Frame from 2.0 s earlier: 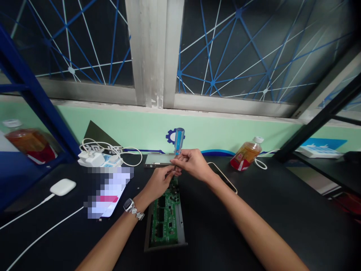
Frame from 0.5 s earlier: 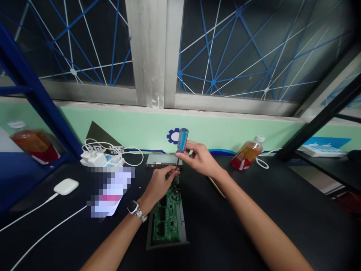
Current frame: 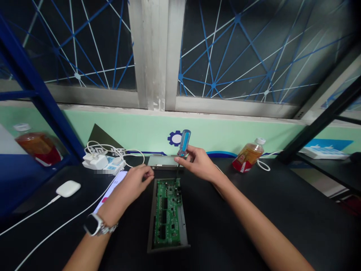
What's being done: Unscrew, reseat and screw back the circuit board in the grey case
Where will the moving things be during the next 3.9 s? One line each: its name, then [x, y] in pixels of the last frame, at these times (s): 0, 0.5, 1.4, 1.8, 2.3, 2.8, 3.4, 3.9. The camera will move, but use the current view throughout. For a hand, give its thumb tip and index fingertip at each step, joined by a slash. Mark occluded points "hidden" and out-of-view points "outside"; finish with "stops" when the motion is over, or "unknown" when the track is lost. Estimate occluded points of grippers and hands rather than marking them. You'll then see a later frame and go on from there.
blue-handled screwdriver: [182, 153] [185, 148] [190, 149] [192, 148] [190, 149] [188, 150] [185, 152] [184, 152]
left hand: [153, 177]/[154, 180] [141, 188]/[141, 191] [161, 174]/[160, 177] [161, 174]/[161, 174] [164, 180]/[163, 176] [159, 182]/[165, 176] [159, 184]/[166, 178] [160, 184]/[166, 179]
right hand: [176, 159]/[180, 159] [178, 154]/[178, 160] [178, 153]/[185, 152] [181, 151]/[188, 150] [178, 154]/[185, 153] [175, 156]/[181, 155] [172, 158]/[178, 158] [171, 158]/[178, 158]

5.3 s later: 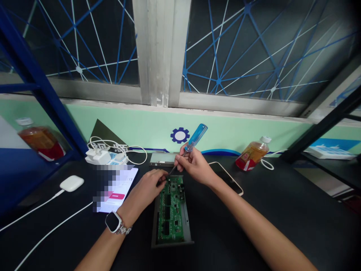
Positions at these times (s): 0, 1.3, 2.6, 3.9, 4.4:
blue-handled screwdriver: [188, 149] [187, 147] [180, 148] [176, 150] [176, 151]
grey case base with green circuit board: [172, 211] [172, 211] [184, 211] stops
left hand: [164, 180]/[170, 176] [163, 180]/[169, 173] [168, 179]/[173, 177] [176, 171]/[174, 171] [175, 172]/[180, 168]
right hand: [175, 156]/[180, 155] [175, 155]/[176, 154] [172, 155]/[173, 156] [169, 162]/[175, 164] [172, 163]/[169, 162]

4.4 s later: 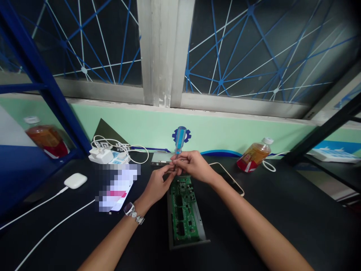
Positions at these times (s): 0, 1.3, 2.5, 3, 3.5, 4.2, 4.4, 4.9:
blue-handled screwdriver: [178, 151] [177, 151] [176, 153] [175, 154] [174, 151] [202, 192] [210, 212] [206, 222]
grey case base with green circuit board: [186, 211] [186, 211] [186, 211] [186, 211] [186, 211] [175, 208] stops
left hand: [177, 172]/[181, 168] [175, 170]/[178, 170] [176, 170]/[181, 169] [175, 171]/[180, 168] [170, 191]/[174, 171] [164, 185]/[169, 168] [166, 183]/[161, 175] [162, 191]/[159, 192]
right hand: [174, 162]/[171, 162] [172, 163]/[170, 162] [171, 159]/[174, 161] [174, 155]/[174, 155] [173, 154]/[181, 155] [195, 165]/[202, 172] [199, 187]/[210, 195] [188, 177]/[196, 176]

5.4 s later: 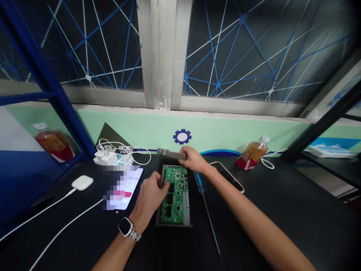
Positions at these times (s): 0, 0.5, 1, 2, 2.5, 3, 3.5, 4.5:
blue-handled screwdriver: [206, 209] [206, 209] [206, 209] [206, 209] [206, 209] [206, 209] [206, 209] [201, 196]
grey case base with green circuit board: [174, 196] [176, 185] [169, 187] [168, 189] [196, 162] [170, 175] [172, 179] [172, 176]
grey metal case cover: [171, 154] [194, 162] [183, 179] [182, 182] [184, 167] [171, 184] [172, 188] hidden
left hand: [164, 182]/[162, 179] [167, 173]/[160, 161] [167, 172]/[159, 160] [170, 174]/[161, 161] [155, 176]/[155, 177] [146, 184]/[148, 185] [152, 170]/[152, 171] [175, 178]/[175, 179]
right hand: [181, 161]/[180, 157] [208, 161]/[200, 163] [196, 173]/[193, 181] [192, 177]/[186, 181] [194, 184]/[194, 162] [195, 194]/[180, 176] [191, 193]/[175, 180] [198, 196]/[204, 197]

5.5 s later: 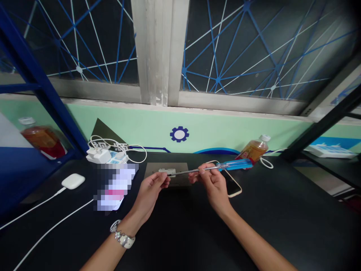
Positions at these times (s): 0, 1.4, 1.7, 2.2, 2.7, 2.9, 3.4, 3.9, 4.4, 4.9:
blue-handled screwdriver: [212, 169] [198, 157] [195, 157] [194, 156] [192, 157] [192, 156] [193, 158] [192, 159] [192, 158] [189, 158]
left hand: [168, 174]/[170, 177] [184, 179]/[188, 177] [183, 180]/[186, 179] [184, 179]/[187, 178] [186, 178]/[184, 177] [184, 178]/[186, 178] [186, 178]/[184, 178] [185, 179]/[186, 174] [183, 177]/[188, 179] [183, 178]/[186, 176]
right hand: [202, 169]/[200, 170] [186, 166]/[187, 171] [184, 168]/[187, 172] [181, 168]/[179, 164] [179, 166]/[185, 169] [179, 168]/[180, 163] [179, 167]/[186, 167] [180, 172]/[181, 171] [183, 168]/[179, 168] [180, 171]/[176, 164]

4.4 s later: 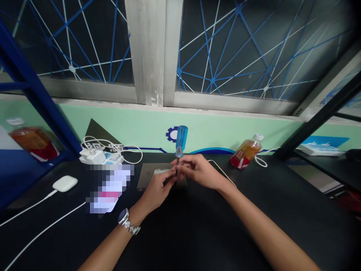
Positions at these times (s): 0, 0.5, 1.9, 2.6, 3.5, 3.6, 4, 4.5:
blue-handled screwdriver: [179, 154] [175, 154] [179, 155] [180, 155] [177, 153] [178, 153] [187, 146] [209, 160]
left hand: [177, 177]/[183, 178] [178, 178]/[181, 176] [181, 179]/[181, 173] [181, 178]/[179, 175] [177, 178]/[182, 176] [177, 178]/[182, 175] [175, 179]/[180, 174] [171, 191]/[178, 189]
right hand: [177, 168]/[173, 167] [174, 170]/[171, 163] [174, 168]/[177, 170] [172, 169]/[180, 169] [176, 169]/[174, 170] [176, 168]/[175, 170] [180, 159]/[180, 164] [201, 165]/[199, 169]

